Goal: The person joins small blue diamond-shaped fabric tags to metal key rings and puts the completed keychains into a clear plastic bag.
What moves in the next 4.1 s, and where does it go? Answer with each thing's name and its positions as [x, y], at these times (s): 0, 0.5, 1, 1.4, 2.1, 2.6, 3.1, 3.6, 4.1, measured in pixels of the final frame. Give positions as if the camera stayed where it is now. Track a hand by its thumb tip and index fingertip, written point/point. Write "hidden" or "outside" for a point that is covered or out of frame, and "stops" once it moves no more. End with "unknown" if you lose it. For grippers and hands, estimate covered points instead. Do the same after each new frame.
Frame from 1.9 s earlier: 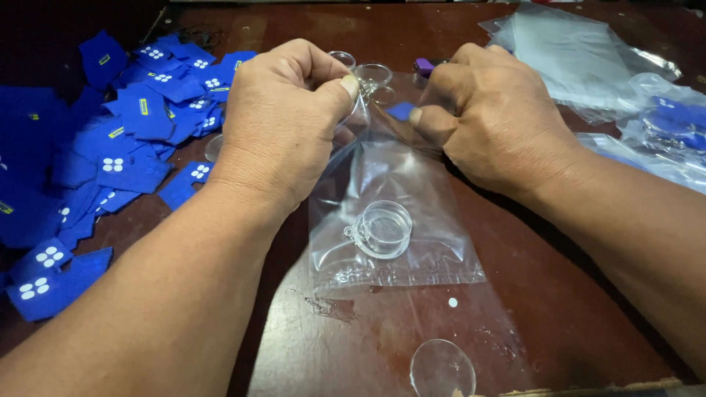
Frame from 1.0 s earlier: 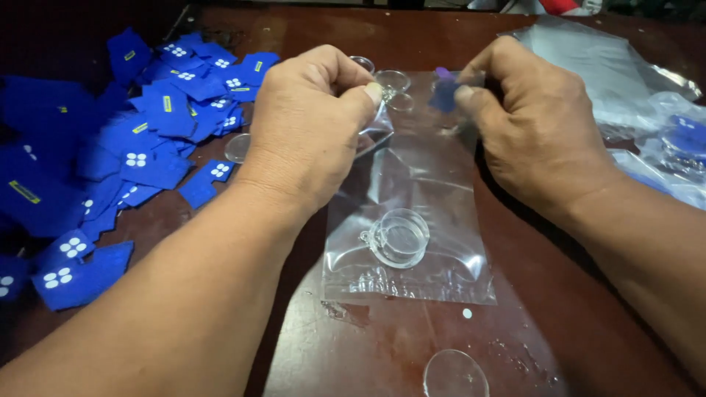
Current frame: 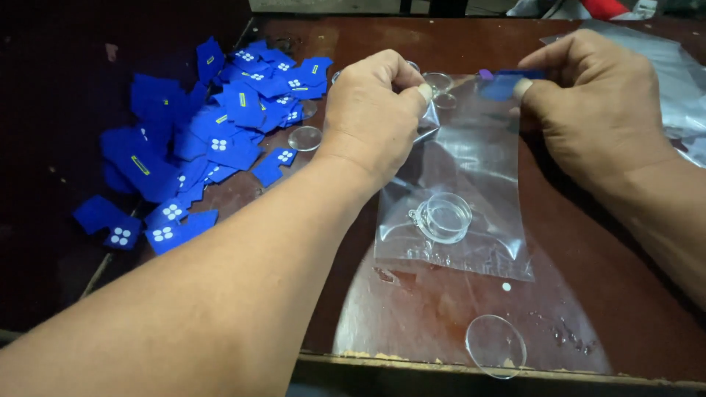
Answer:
small blue fabric tag with white dots: [507, 85] [506, 82] [475, 42] [471, 31] [493, 37] [487, 47] [479, 51] [481, 62] [489, 64]
right hand: [518, 88]/[521, 75] [522, 76]/[528, 76] [489, 40]/[500, 36] [489, 27]/[494, 32] [505, 33]/[520, 29] [500, 45]/[514, 53] [493, 55]/[500, 56] [496, 66]/[503, 68] [506, 66]/[506, 68]

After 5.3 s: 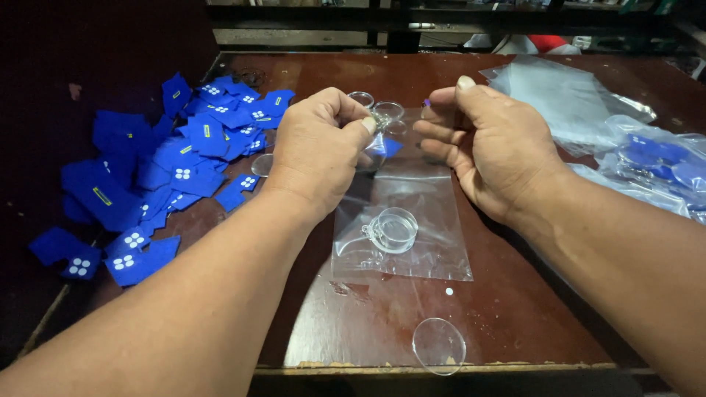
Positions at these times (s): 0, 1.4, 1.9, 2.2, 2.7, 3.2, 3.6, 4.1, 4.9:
small blue fabric tag with white dots: [386, 147] [411, 147] [426, 129] [442, 120] [435, 120] [439, 118] stops
right hand: [461, 82]/[437, 98] [413, 150]/[420, 145] [433, 134]/[429, 130] [438, 140]/[443, 116] [438, 126]/[436, 125] [448, 114]/[444, 122] [451, 124]/[447, 120] [446, 116]/[444, 119] [453, 115]/[446, 118]

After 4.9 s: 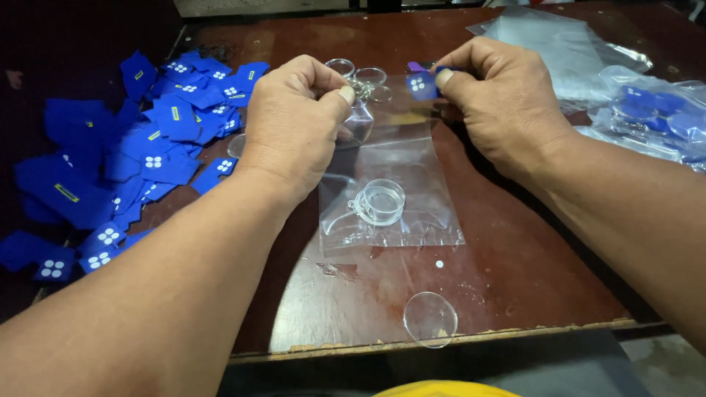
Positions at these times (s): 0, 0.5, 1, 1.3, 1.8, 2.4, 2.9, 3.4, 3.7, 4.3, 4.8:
small blue fabric tag with white dots: [424, 84] [424, 92] [424, 95] [423, 95] [393, 96] [399, 98] [404, 87] [390, 116] [401, 104] [424, 79] [391, 120]
clear plastic bag containing round keychains: [388, 167] [390, 170] [389, 171] [389, 170] [389, 179] stops
right hand: [438, 78]/[430, 81] [439, 80]/[430, 84] [438, 81]/[431, 86] [439, 83]/[432, 86] [403, 83]/[400, 82] [404, 83]/[401, 82] [416, 67]/[417, 70] [399, 95]/[398, 99] [406, 77]/[411, 84] [432, 50]/[438, 64] [392, 94]/[391, 96]

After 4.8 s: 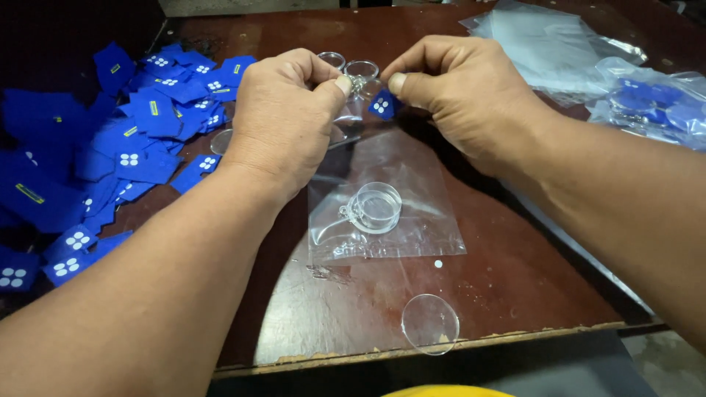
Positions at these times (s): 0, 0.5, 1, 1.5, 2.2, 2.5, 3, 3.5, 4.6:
small blue fabric tag with white dots: [385, 105] [398, 89] [413, 41] [399, 60] [393, 67] [384, 81] [404, 152] [404, 152] [424, 32]
right hand: [385, 84]/[384, 86] [400, 66]/[398, 64] [421, 53]/[430, 42] [412, 61]/[418, 59] [401, 74]/[418, 66] [399, 88]/[411, 74] [407, 56]/[406, 66] [424, 100]/[436, 94] [435, 53]/[444, 56]

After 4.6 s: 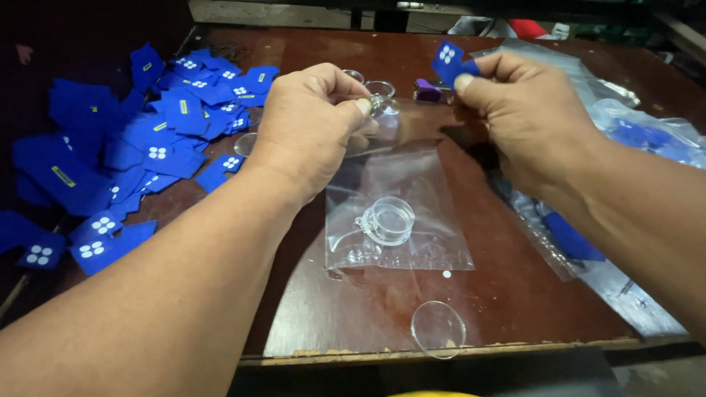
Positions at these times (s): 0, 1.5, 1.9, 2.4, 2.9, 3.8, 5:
small blue fabric tag with white dots: [451, 63] [414, 88] [411, 88] [415, 70] [427, 65] [417, 77] [407, 155]
right hand: [452, 81]/[462, 84] [423, 82]/[425, 101] [420, 83]/[422, 97] [422, 76]/[422, 89] [432, 70]/[430, 82] [422, 82]/[423, 94] [410, 99]/[416, 101]

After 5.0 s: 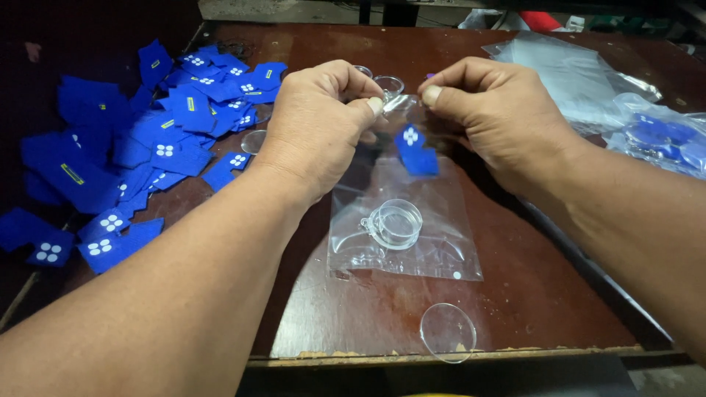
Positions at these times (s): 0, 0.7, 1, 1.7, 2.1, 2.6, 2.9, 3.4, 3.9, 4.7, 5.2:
small blue fabric tag with white dots: [416, 152] [404, 169] [415, 144] [446, 91] [429, 70] [440, 63] [427, 73] [427, 72] [419, 86] [412, 90] [428, 75]
left hand: [381, 101]/[384, 104] [369, 99]/[375, 101] [370, 102]/[378, 101] [371, 108]/[378, 97] [371, 112]/[379, 102] [372, 109]/[379, 110] [381, 106]/[381, 109] [385, 114]/[379, 111] [374, 107]/[380, 102] stops
right hand: [419, 95]/[426, 96] [414, 183]/[412, 158] [425, 151]/[430, 157] [458, 97]/[460, 71] [438, 68]/[444, 69] [443, 77]/[454, 77] [439, 79]/[443, 84] [438, 80]/[439, 82] [429, 87]/[436, 95] [423, 104]/[426, 105] [438, 83]/[444, 89]

